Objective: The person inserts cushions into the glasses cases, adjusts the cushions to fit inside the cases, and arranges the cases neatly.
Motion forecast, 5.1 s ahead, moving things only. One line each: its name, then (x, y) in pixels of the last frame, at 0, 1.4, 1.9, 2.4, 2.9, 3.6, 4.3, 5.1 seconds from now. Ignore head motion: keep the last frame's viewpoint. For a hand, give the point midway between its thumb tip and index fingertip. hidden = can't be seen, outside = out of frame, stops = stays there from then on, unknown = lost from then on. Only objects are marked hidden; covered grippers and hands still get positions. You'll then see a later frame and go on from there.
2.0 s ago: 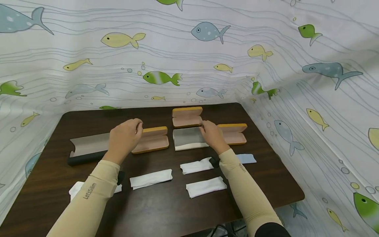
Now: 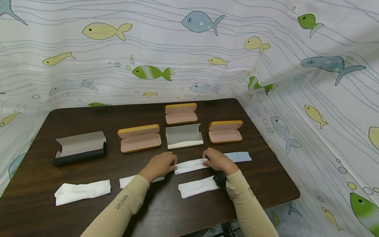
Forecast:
folded white cloth: (192, 165) (188, 148) (184, 138) stops
left hand: (172, 170) (169, 150) (167, 138) (167, 137) (167, 137) (172, 147) (169, 132) (169, 137)
right hand: (201, 164) (198, 147) (193, 136) (191, 136) (192, 135) (189, 142) (189, 128) (191, 133)

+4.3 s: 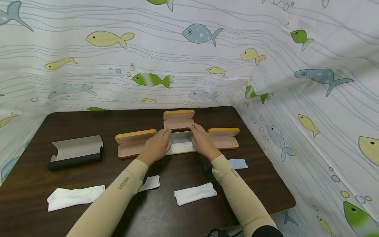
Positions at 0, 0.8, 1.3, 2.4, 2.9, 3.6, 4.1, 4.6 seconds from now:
left hand: (167, 138) (167, 142) (167, 145) (167, 153) (165, 159) (166, 160) (175, 177) (177, 194)
right hand: (187, 134) (189, 139) (190, 141) (189, 153) unknown

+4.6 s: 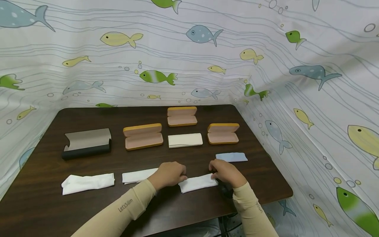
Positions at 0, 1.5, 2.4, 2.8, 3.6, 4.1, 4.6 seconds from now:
folded white cloth: (198, 182) (194, 173) (188, 165) (184, 161) (175, 154) (170, 151) (163, 148)
left hand: (181, 181) (177, 174) (173, 161) (169, 158) (160, 152) (154, 150) (148, 147)
right hand: (208, 177) (204, 172) (194, 162) (190, 159) (182, 152) (176, 149) (170, 146)

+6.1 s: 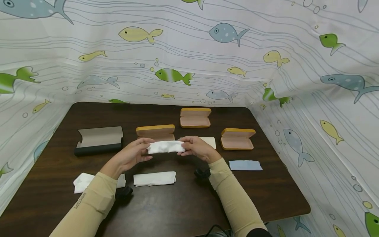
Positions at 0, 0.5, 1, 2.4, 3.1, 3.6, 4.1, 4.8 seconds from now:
folded white cloth: (166, 147) (163, 146) (159, 145) (154, 140) (156, 142) stops
left hand: (149, 144) (144, 143) (139, 143) (134, 138) (132, 139) (132, 139) (130, 138) (132, 126)
right hand: (175, 144) (172, 143) (169, 141) (164, 137) (164, 137) (166, 136) (173, 132) (167, 126)

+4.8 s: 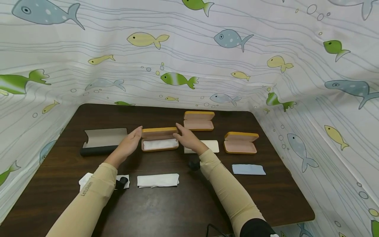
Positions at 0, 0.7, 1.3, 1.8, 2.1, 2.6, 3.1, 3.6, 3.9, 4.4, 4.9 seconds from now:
left hand: (137, 128) (139, 133) (140, 138) (140, 143) (141, 148) (142, 150) (142, 149) (136, 154) (140, 170) (142, 183) (140, 184)
right hand: (171, 128) (171, 133) (172, 138) (173, 141) (171, 145) (170, 147) (170, 148) (173, 149) (171, 166) (170, 181) (171, 181)

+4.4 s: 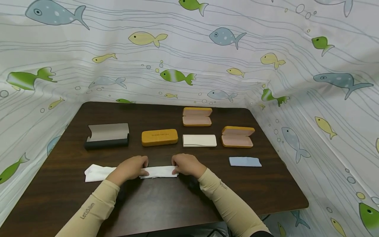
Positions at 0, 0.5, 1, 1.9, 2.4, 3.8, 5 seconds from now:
folded white cloth: (159, 172) (159, 172) (159, 166) (161, 162) (166, 159) (184, 135) (191, 122)
left hand: (143, 173) (141, 175) (143, 170) (147, 161) (152, 157) (171, 132) (179, 118)
right hand: (169, 172) (170, 173) (169, 167) (170, 160) (174, 157) (193, 131) (198, 119)

